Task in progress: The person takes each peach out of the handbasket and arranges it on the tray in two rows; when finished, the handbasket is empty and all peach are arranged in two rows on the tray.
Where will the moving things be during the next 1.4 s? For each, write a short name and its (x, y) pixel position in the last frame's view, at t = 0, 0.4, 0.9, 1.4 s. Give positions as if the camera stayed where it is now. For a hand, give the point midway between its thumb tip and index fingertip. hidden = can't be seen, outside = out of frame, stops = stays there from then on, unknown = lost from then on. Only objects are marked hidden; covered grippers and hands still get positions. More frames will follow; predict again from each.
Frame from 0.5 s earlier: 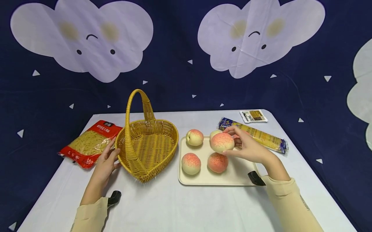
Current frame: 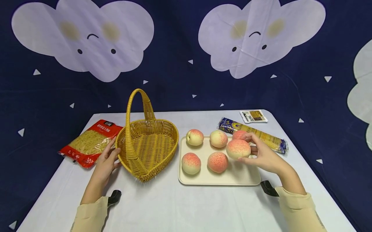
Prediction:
pink and cream peach: (238, 149) (246, 153) (245, 159) (242, 159)
right hand: (240, 150) (248, 154) (247, 159) (245, 159)

